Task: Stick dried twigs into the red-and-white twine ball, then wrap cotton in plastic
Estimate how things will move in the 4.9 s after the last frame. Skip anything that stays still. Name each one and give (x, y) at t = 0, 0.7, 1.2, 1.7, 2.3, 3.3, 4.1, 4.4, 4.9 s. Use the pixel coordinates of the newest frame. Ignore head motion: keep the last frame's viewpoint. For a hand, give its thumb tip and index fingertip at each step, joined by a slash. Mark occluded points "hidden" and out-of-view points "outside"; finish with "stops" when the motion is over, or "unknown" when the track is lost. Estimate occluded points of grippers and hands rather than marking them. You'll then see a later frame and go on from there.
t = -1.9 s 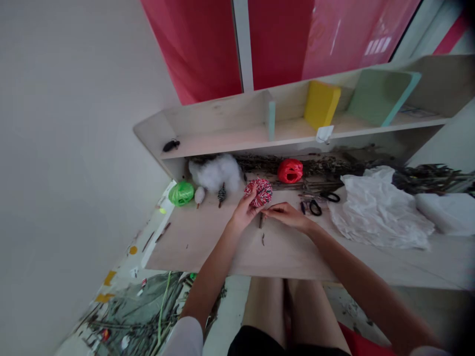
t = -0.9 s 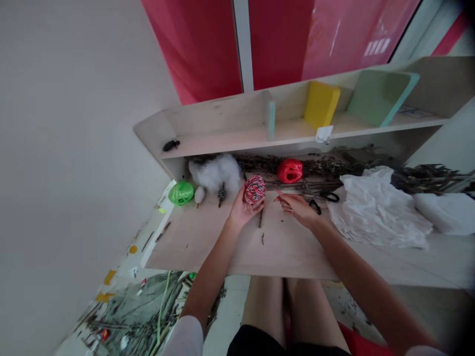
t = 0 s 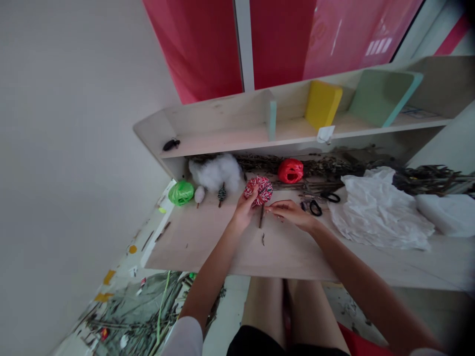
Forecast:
red-and-white twine ball: (259, 191) (259, 190) (257, 190) (259, 191) (257, 189) (277, 201) (285, 212) (286, 217) (286, 221)
left hand: (258, 189)/(258, 184) (254, 186)/(257, 182) (251, 186)/(252, 180) (254, 187)/(255, 181) (251, 185)/(252, 181) (278, 207)/(275, 193) (288, 227)/(293, 207) (291, 218)/(289, 201) (274, 198)/(275, 199)
right hand: (268, 209)/(266, 215) (266, 210)/(264, 210) (273, 203)/(278, 208) (266, 207)/(268, 212) (284, 188)/(282, 198) (275, 199)/(274, 202) (288, 187)/(286, 193) (292, 185)/(290, 186) (296, 183)/(295, 185)

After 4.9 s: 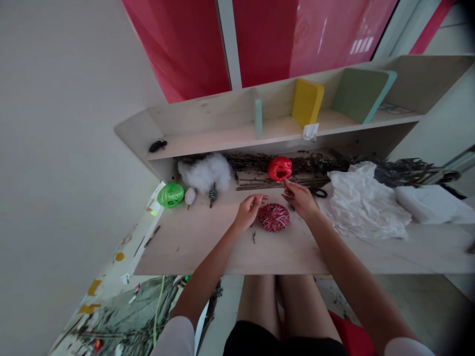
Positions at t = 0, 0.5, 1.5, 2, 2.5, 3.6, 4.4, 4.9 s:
left hand: (263, 197)/(265, 198) (276, 207)/(277, 206) (268, 197)/(268, 205) (270, 200)/(270, 207) (274, 205)/(275, 209) (271, 200)/(272, 207) (261, 194)/(263, 203) (261, 193)/(262, 203)
right hand: (284, 180)/(284, 182) (283, 182)/(283, 184) (274, 225)/(276, 206) (284, 215)/(286, 196) (415, 196)/(433, 197) (343, 182)/(340, 181) (270, 194)/(271, 193) (269, 195)/(270, 192)

